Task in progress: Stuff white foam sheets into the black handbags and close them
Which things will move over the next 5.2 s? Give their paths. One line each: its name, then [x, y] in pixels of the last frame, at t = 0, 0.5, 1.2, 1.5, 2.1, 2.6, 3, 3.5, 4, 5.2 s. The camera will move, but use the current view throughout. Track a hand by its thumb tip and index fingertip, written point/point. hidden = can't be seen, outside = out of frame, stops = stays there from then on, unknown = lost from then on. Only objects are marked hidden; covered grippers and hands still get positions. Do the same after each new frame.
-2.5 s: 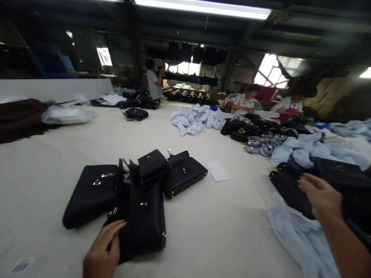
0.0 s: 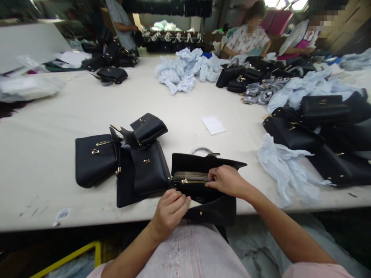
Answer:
black handbag with gold clasp: [206, 189] [208, 197] [212, 199] [207, 192] [203, 194] [206, 187] [204, 195] [207, 196] [207, 191] [203, 190]
white foam sheet: [213, 125] [213, 125] [213, 125] [211, 138] [213, 152] [213, 152] [213, 152] [213, 152] [213, 152] [242, 147]
left hand: [189, 203]/[194, 201] [190, 207]/[192, 211] [193, 202]/[193, 202] [192, 195]/[193, 197] [189, 205]/[194, 205] [185, 209]/[193, 211] [186, 208]/[191, 210] [193, 208]/[190, 197] [199, 199]/[201, 192] [198, 198]/[200, 205]
right hand: [208, 185]/[213, 183] [229, 219]/[223, 218] [207, 135]/[211, 130] [214, 149]/[214, 146] [204, 197]/[193, 193] [180, 194]/[180, 194] [186, 193]/[185, 196] [236, 191]/[231, 190] [231, 188]/[223, 184] [240, 148]/[246, 150]

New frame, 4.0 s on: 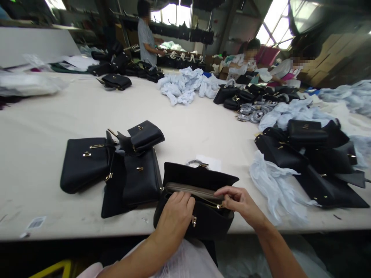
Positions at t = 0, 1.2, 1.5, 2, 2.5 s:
black handbag with gold clasp: [198, 205] [194, 203] [193, 199] [190, 204] [192, 204]
white foam sheet: [209, 163] [235, 162] [280, 239] [195, 191] [192, 196]
left hand: [190, 212]/[193, 205] [189, 211]/[191, 219] [191, 208]/[193, 211] [190, 218]/[191, 219] [188, 217]/[191, 214]
right hand: [223, 203]/[215, 198] [233, 163]/[238, 165] [307, 234]/[295, 215] [206, 192]/[205, 188] [205, 195]/[200, 199]

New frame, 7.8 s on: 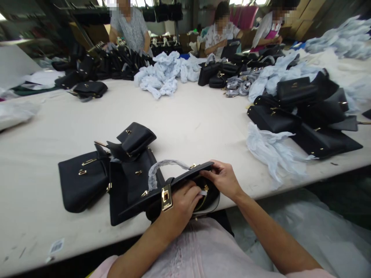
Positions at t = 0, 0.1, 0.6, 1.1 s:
left hand: [200, 196]/[202, 195] [204, 197]/[204, 202] [198, 188]/[200, 193] [197, 178]/[198, 171]
right hand: [200, 171]/[201, 171] [201, 171]/[205, 174] [200, 166]/[203, 169] [196, 160]/[198, 162]

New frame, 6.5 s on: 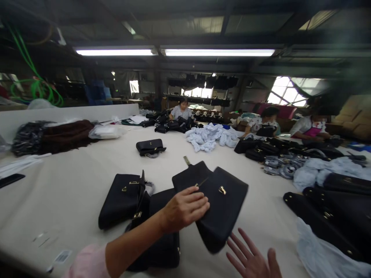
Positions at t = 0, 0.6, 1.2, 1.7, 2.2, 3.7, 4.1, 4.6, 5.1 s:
black handbag with gold clasp: [217, 205] [236, 252] [224, 263] [221, 263] [221, 270] [218, 237] [219, 235] [220, 245] [220, 247]
left hand: [200, 211]/[211, 209] [203, 230]/[196, 204] [198, 231]/[201, 227] [194, 215]/[188, 199] [213, 261]/[214, 250] [215, 224]/[215, 222] [217, 224]/[216, 223] [215, 233]/[217, 231] unknown
right hand: [270, 245]/[239, 233] [264, 255]/[258, 249] [250, 264]/[274, 254] outside outside [250, 253]/[238, 255] [248, 256]/[236, 256] [255, 274]/[241, 270] outside

